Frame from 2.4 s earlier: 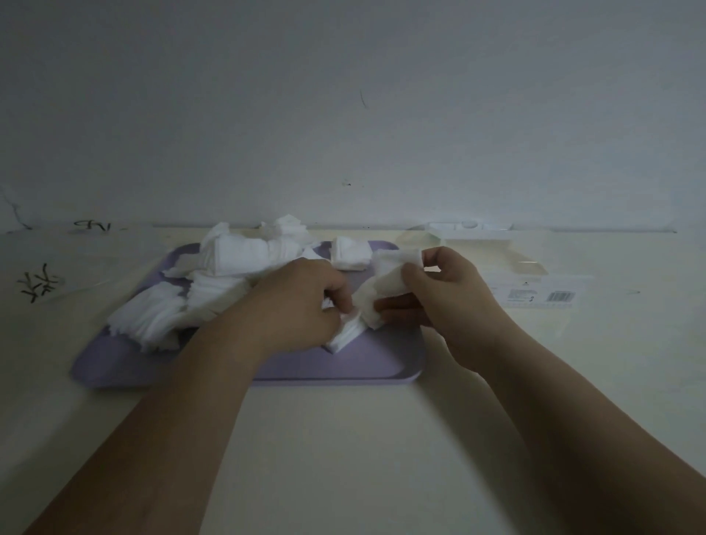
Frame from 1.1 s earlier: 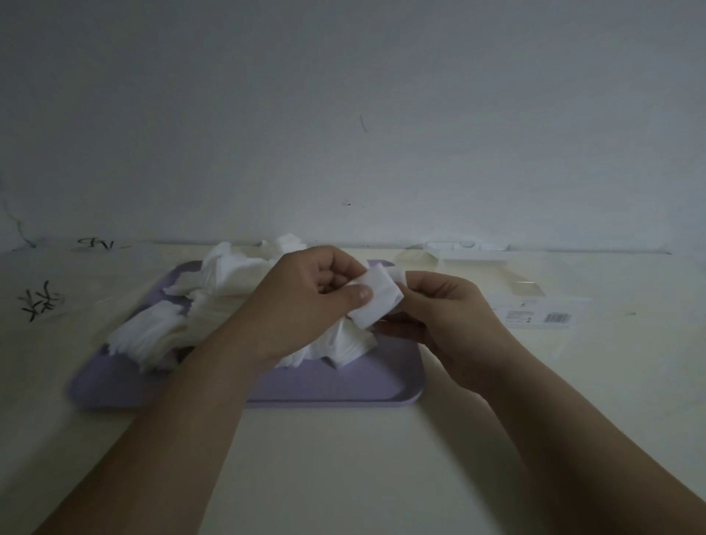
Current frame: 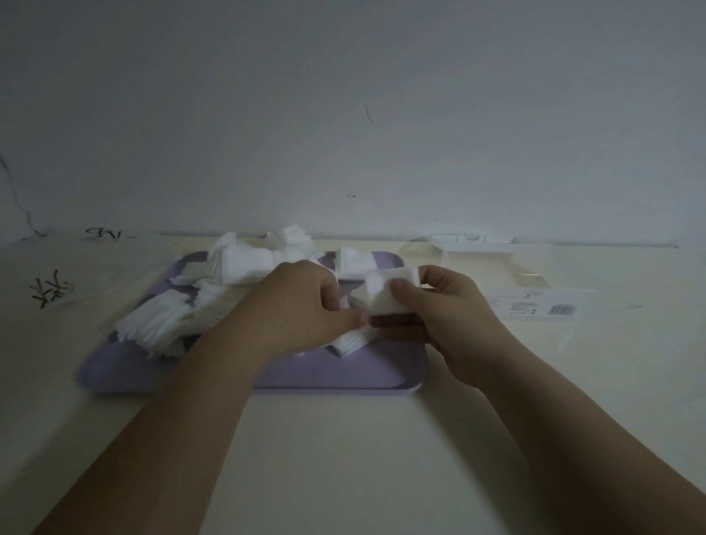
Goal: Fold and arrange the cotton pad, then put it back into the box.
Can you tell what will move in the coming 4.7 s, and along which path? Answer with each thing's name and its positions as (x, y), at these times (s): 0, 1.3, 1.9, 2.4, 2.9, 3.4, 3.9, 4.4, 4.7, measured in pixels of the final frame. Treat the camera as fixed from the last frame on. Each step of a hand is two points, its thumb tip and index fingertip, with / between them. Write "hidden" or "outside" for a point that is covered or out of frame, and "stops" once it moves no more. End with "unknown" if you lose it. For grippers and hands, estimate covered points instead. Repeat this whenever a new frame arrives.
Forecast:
stack of white cotton pads: (386, 292) (385, 287) (380, 292) (391, 295) (392, 294) (397, 284) (431, 258) (410, 277) (381, 298)
left hand: (365, 312)/(331, 316) (373, 294)/(371, 280) (379, 293)/(353, 269) (369, 280)/(373, 278) (373, 293)/(369, 267) (357, 275)/(358, 251) (394, 301)/(370, 311) (357, 306)/(368, 298) (367, 311)/(363, 288)
right hand: (397, 286)/(389, 289) (395, 282)/(380, 281) (385, 288)/(375, 290) (387, 288)/(380, 269) (394, 282)/(388, 273) (407, 283)/(403, 262) (436, 256)/(446, 233) (413, 279)/(411, 269) (399, 308)/(387, 285)

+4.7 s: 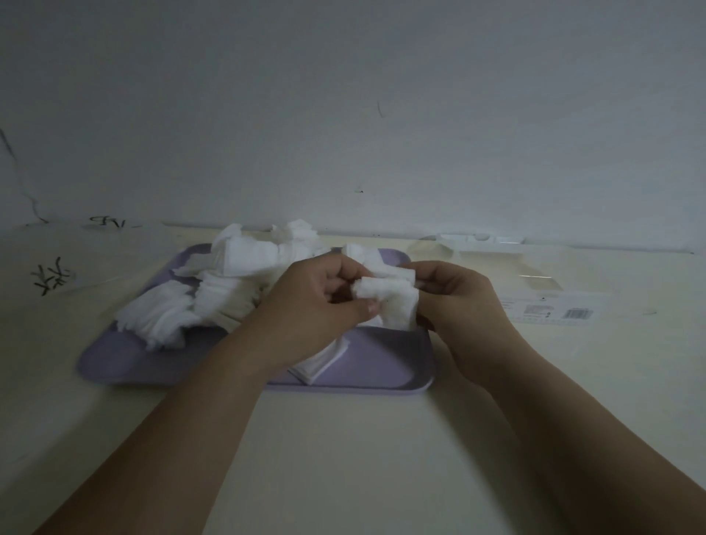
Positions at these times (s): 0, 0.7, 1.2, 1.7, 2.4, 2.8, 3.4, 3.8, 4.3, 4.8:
left hand: (373, 308)/(370, 284) (365, 298)/(361, 279) (360, 295)/(356, 270) (369, 292)/(368, 284) (374, 278)/(381, 271) (366, 278)/(372, 278) (376, 284)/(376, 287) (366, 281)/(374, 283) (368, 274)/(374, 278) (373, 264)/(367, 250)
right hand: (406, 306)/(395, 282) (403, 309)/(383, 276) (397, 301)/(383, 278) (380, 300)/(385, 271) (390, 297)/(381, 264) (392, 301)/(381, 279) (399, 300)/(384, 278) (380, 285)/(382, 280) (390, 289)/(394, 293) (408, 273)/(405, 283)

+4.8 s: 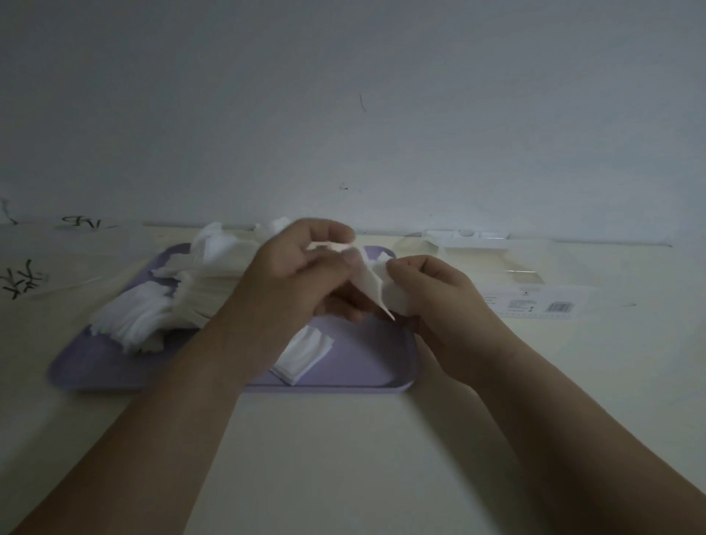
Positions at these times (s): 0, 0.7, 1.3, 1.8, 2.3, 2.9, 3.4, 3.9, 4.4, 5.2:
stack of white cotton pads: (381, 282) (382, 293) (382, 276) (388, 273) (371, 300) (362, 296) (365, 295) (375, 276) (512, 242) (473, 278)
left hand: (354, 261)/(348, 247) (362, 290)/(362, 286) (360, 281)/(356, 277) (366, 289)/(354, 254) (375, 334)/(373, 298) (358, 307)/(366, 280) (377, 315)/(370, 258) (385, 305)/(378, 243) (461, 297)/(474, 270) (453, 308)/(455, 284)
right hand: (392, 269)/(389, 280) (412, 281)/(375, 270) (399, 310)/(388, 243) (385, 303)/(386, 233) (379, 322)/(377, 256) (376, 316)/(378, 252) (362, 308)/(369, 269) (378, 281)/(375, 285) (497, 239)/(500, 264) (445, 279)/(457, 266)

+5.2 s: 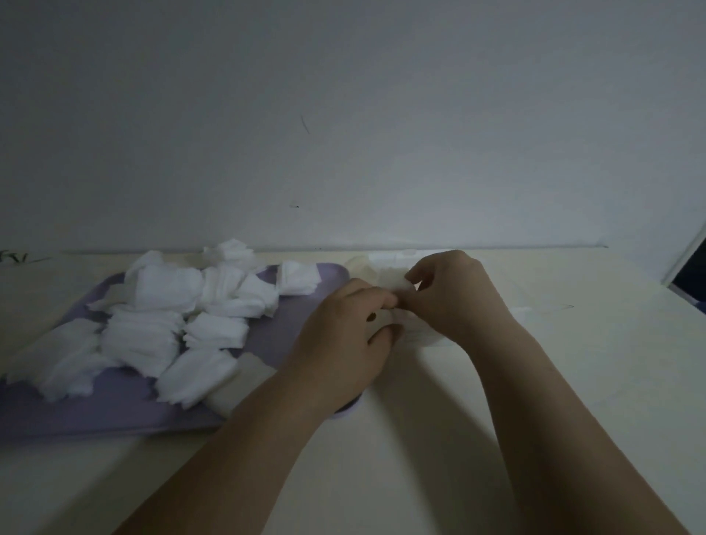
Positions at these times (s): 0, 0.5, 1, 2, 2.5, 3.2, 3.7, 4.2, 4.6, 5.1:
stack of white cotton pads: (410, 296) (374, 284) stops
stack of white cotton pads: (196, 376) (196, 376) (237, 374) (259, 317) (274, 333) (273, 343) (283, 329) (281, 325) (281, 322) (282, 320)
flat white cotton pad: (240, 385) (240, 385) (262, 374) (296, 356) (313, 330) (315, 316) (307, 321) hidden hidden hidden
left hand: (398, 324)/(399, 300) (376, 318)/(381, 288) (251, 393)/(228, 360) (247, 325)/(247, 306) (260, 334)/(260, 320) (276, 352)/(245, 356) (268, 327)/(272, 315) (267, 320)/(270, 312) (268, 322)/(268, 318) (262, 312)/(256, 312)
right hand: (391, 295)/(403, 281) (423, 291)/(402, 261) (271, 360)/(255, 349) (314, 339)/(305, 300) (316, 318)/(318, 300) (336, 308)/(332, 288) (307, 318)/(309, 310) (306, 310)/(285, 307) (304, 307)/(282, 306) (306, 302)/(285, 309)

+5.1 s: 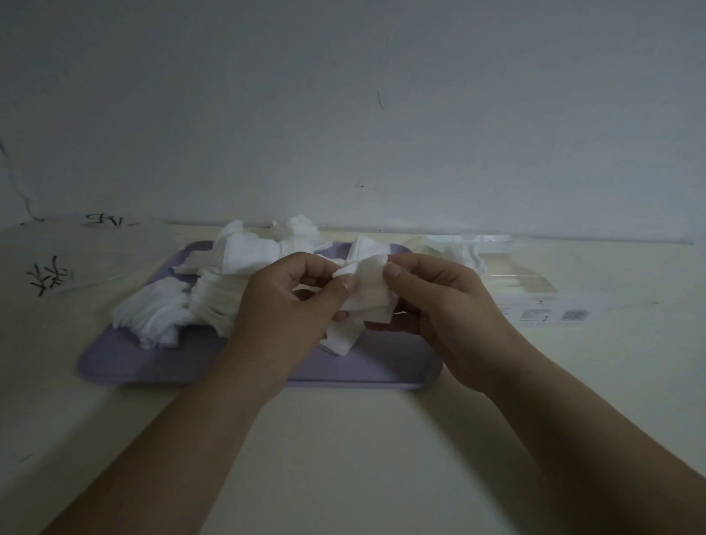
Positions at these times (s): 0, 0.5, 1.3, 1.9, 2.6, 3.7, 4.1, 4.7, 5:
stack of white cotton pads: (367, 289) (363, 277) (366, 297) (368, 298) (380, 297) (365, 298) (372, 318) (370, 316) (376, 311)
left hand: (346, 280)/(343, 279) (324, 265)/(325, 265) (351, 286)/(349, 274) (350, 293)/(345, 273) (339, 333)/(329, 323) (353, 291)/(349, 287) (363, 322)/(359, 306) (361, 323)/(359, 321) (351, 309)/(365, 286)
right hand: (391, 273)/(369, 280) (410, 267)/(391, 274) (390, 286)/(366, 282) (388, 314)/(373, 279) (398, 291)/(392, 271) (377, 287)/(368, 268) (392, 325)/(373, 267) (396, 337)/(376, 246) (377, 308)/(377, 288)

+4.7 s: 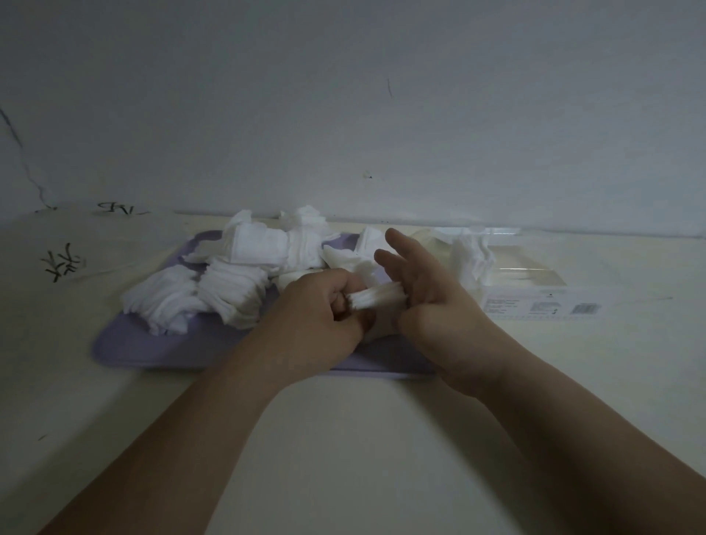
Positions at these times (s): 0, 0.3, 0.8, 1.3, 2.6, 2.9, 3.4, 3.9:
stack of white cotton pads: (377, 307) (383, 301) (418, 274) (412, 275) (384, 279) (390, 278) (394, 275) (412, 267)
small bunch of white cotton pads: hidden hidden (358, 278) (355, 284) (364, 314) (366, 315) (370, 317) (373, 319)
left hand: (368, 314)/(367, 311) (359, 300)/(373, 277) (351, 279)/(346, 255) (355, 276)/(338, 254) (372, 288)/(364, 281) (381, 294)/(372, 261) (377, 295)/(389, 260) (375, 313)/(367, 291)
right hand: (403, 327)/(385, 237) (384, 299)/(385, 278) (421, 268)/(425, 262) (417, 272)/(420, 263) (399, 257)/(382, 266) (403, 291)/(385, 263) (402, 293)/(397, 239) (420, 273)/(421, 240)

